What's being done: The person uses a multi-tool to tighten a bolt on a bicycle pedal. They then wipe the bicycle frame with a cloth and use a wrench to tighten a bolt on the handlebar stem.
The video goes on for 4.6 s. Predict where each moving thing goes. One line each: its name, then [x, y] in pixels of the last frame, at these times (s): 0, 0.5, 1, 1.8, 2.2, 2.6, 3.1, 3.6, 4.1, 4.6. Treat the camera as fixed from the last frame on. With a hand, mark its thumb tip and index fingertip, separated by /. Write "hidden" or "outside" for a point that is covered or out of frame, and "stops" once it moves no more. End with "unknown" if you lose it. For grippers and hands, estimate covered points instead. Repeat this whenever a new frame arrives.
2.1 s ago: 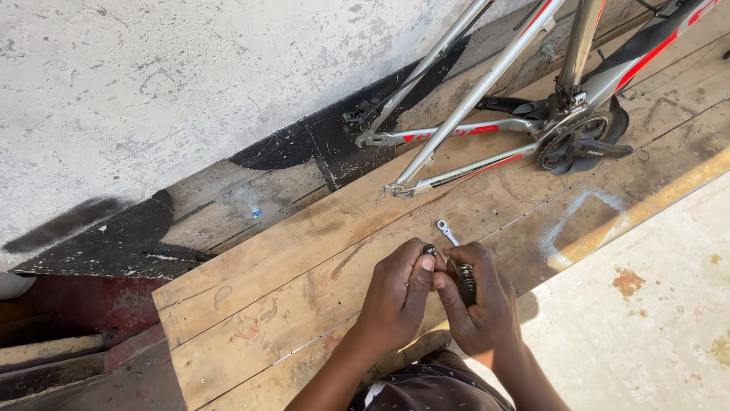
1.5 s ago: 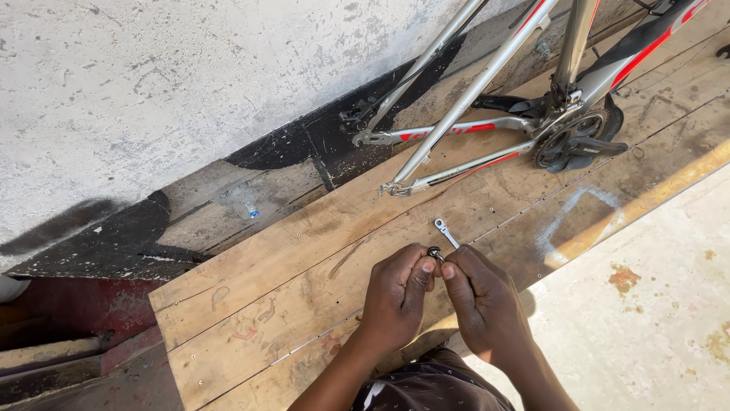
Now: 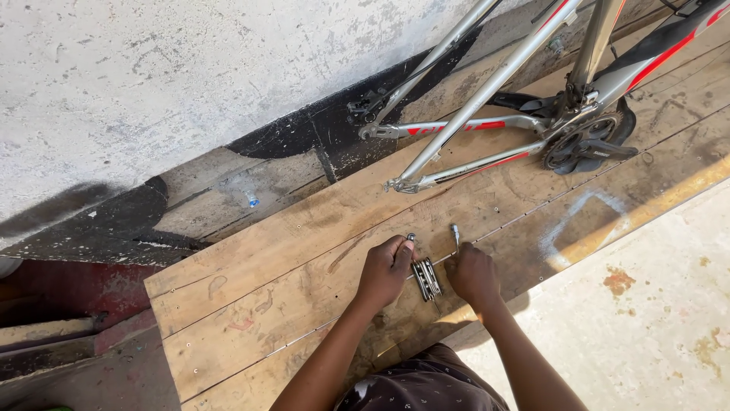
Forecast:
small silver ratchet wrench: [457, 239] [469, 230] [477, 229] [442, 229] [438, 234] [438, 234] [434, 234] [446, 236] [419, 246] [419, 232]
small dark metal part with bolt: [411, 237] [418, 226] [424, 222] [408, 228] [390, 255] [397, 267] [391, 248] [387, 242] [387, 238] [421, 245]
left hand: [406, 248]/[414, 263] [413, 230]/[409, 250] [419, 226]/[413, 247] [403, 239]/[400, 253] [390, 263]/[386, 274] [399, 281]/[390, 256] [388, 256]/[386, 252] [386, 248]/[379, 239] [386, 246]/[381, 243] [408, 248]/[409, 243]
right hand: [450, 263]/[462, 260] [462, 268]/[459, 268] [473, 266]/[468, 258] [451, 251]/[452, 255] [414, 270]/[429, 251] [416, 287]/[431, 260] [439, 250]/[448, 240] [449, 259]/[456, 251] [438, 264]/[429, 265] [416, 250]/[423, 242]

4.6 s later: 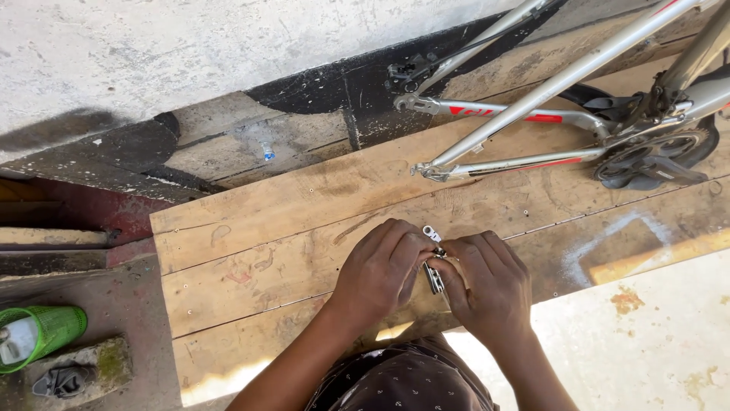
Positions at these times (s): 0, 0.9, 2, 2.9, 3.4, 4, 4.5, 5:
small silver ratchet wrench: [435, 239] [435, 239] [435, 239] [455, 258] [497, 273] [594, 307] [606, 384] [494, 277]
small dark metal part with bolt: [439, 252] [489, 303] [410, 253] [417, 237] [428, 227] [430, 222] [438, 239] [443, 233]
left hand: [424, 252]/[426, 247] [459, 313]/[456, 305] [397, 264]/[406, 282] [405, 248]/[402, 275] [418, 234]/[415, 259] [418, 237]/[413, 262] [426, 238]/[416, 271] [429, 248]/[415, 277]
right hand: [433, 257]/[443, 249] [491, 315]/[484, 305] [430, 294]/[450, 271] [465, 266]/[469, 274] [524, 339]/[527, 333] [561, 318]/[535, 317] [549, 347]/[520, 348] [511, 300]/[501, 300]

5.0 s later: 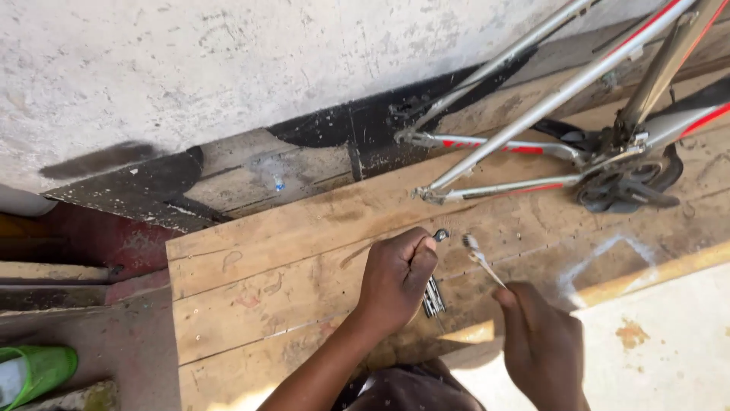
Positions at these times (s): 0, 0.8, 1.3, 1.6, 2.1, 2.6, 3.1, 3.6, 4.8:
black folding multi-tool: [432, 298] [438, 289] [440, 285] [462, 275] [433, 289] [466, 301] [472, 296] [481, 311] [491, 324]
small silver ratchet wrench: [485, 264] [451, 256] stops
small dark metal part with bolt: [440, 235] [425, 245] [414, 233] [419, 244] [409, 239] [431, 249] [443, 253] [443, 261] hidden
left hand: [429, 248]/[417, 274] [418, 249]/[412, 271] [407, 244]/[411, 266] [411, 254]/[423, 273] [401, 254]/[403, 276] [421, 254]/[419, 281] [432, 254]/[426, 286] [429, 269]/[418, 293] [473, 278]/[444, 316]
right hand: [504, 298]/[496, 301] [439, 284]/[450, 264] [438, 285]/[439, 264] [472, 277]/[467, 246] [459, 315]/[459, 286] [458, 308]/[443, 276] [463, 296]/[444, 271] [485, 290]/[440, 291] [473, 326]/[456, 297]

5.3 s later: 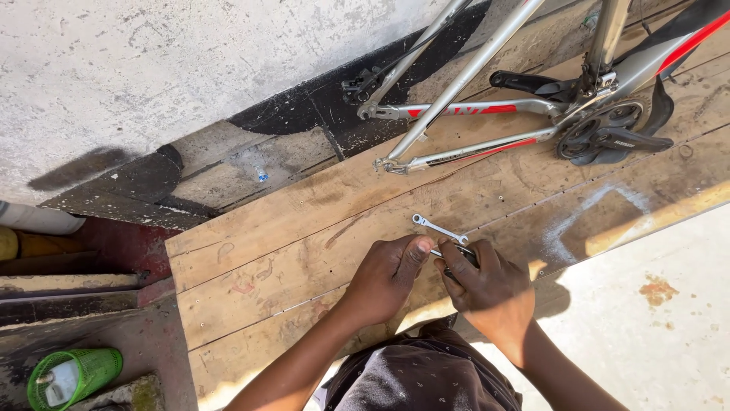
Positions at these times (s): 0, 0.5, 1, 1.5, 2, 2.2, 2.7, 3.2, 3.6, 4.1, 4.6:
black folding multi-tool: [461, 261] [458, 284] [452, 261] [445, 249] [463, 295] [461, 280] [432, 254] [441, 251] [450, 246] [467, 285] [473, 287]
left hand: [426, 242]/[413, 276] [424, 252]/[411, 283] [415, 266]/[408, 277] [398, 226]/[401, 264] [414, 249]/[416, 283] [412, 246]/[409, 281] [400, 225]/[404, 257] [418, 230]/[405, 265] [417, 225]/[416, 269] [409, 236]/[400, 268] [413, 246]/[396, 283]
right hand: [441, 262]/[441, 242] [462, 300]/[439, 274] [425, 281]/[440, 262] [424, 254]/[448, 243] [452, 271]/[433, 277] [433, 280]/[450, 285] [416, 245]/[433, 238] [442, 256]/[449, 241] [433, 254]/[447, 235] [452, 291]/[434, 249] [461, 300]/[436, 274]

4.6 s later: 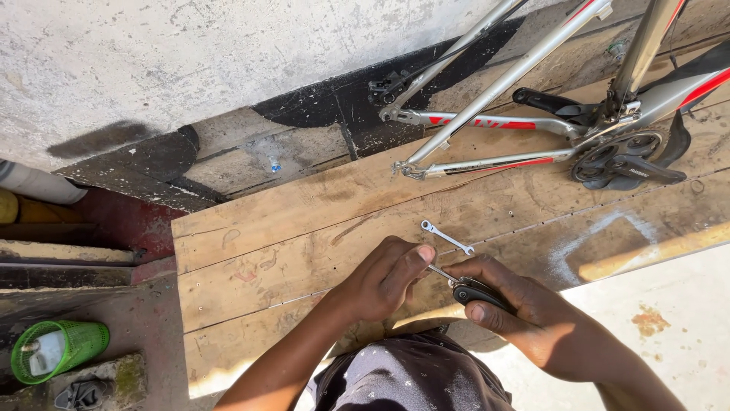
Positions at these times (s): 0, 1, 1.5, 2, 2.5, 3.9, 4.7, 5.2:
black folding multi-tool: [481, 297] [458, 264] [470, 262] [435, 254] [453, 275] [420, 246] stops
small dark metal part with bolt: [419, 251] [416, 243] [410, 248] [404, 252] hidden hidden hidden hidden
left hand: [427, 250]/[405, 285] [418, 224]/[405, 260] [423, 244]/[412, 266] [403, 235]/[433, 250] [384, 242]/[379, 254] [404, 231]/[415, 235] [392, 206]/[406, 208] [398, 203]/[415, 213]
right hand: [469, 307]/[444, 280] [444, 269]/[433, 239] [439, 265]/[456, 262] [408, 254]/[402, 244] [440, 250]/[439, 247] [408, 254]/[418, 230] [403, 255]/[415, 227] [398, 251]/[408, 218]

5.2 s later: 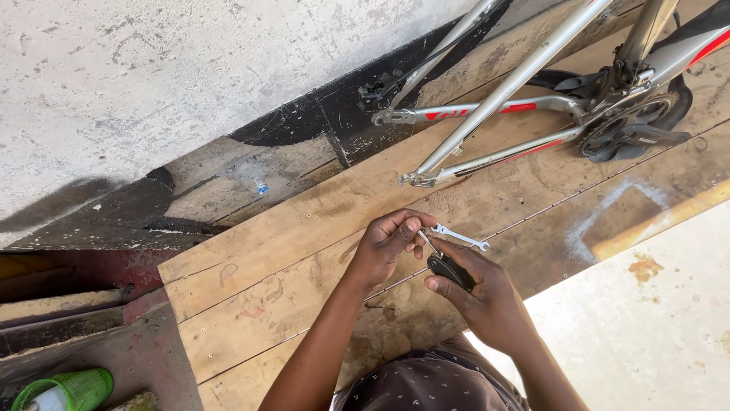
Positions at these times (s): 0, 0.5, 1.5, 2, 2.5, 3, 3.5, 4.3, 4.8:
black folding multi-tool: [451, 272] [440, 272] [433, 238] [431, 227] [428, 225] [429, 221] [433, 217] [426, 226] [433, 225]
left hand: [416, 222]/[433, 226] [415, 224]/[426, 227] [409, 190]/[408, 172] [413, 195]/[411, 171] [407, 200]/[410, 171] [404, 201]/[408, 170] [407, 194]/[411, 171] [404, 201]/[411, 172] [404, 201]/[411, 173]
right hand: [429, 280]/[430, 237] [425, 285]/[434, 243] [419, 251]/[439, 218] [417, 238]/[438, 204] [421, 238]/[435, 203] [425, 226]/[425, 217] [430, 221]/[435, 228] [420, 221]/[412, 228] [453, 206]/[421, 221]

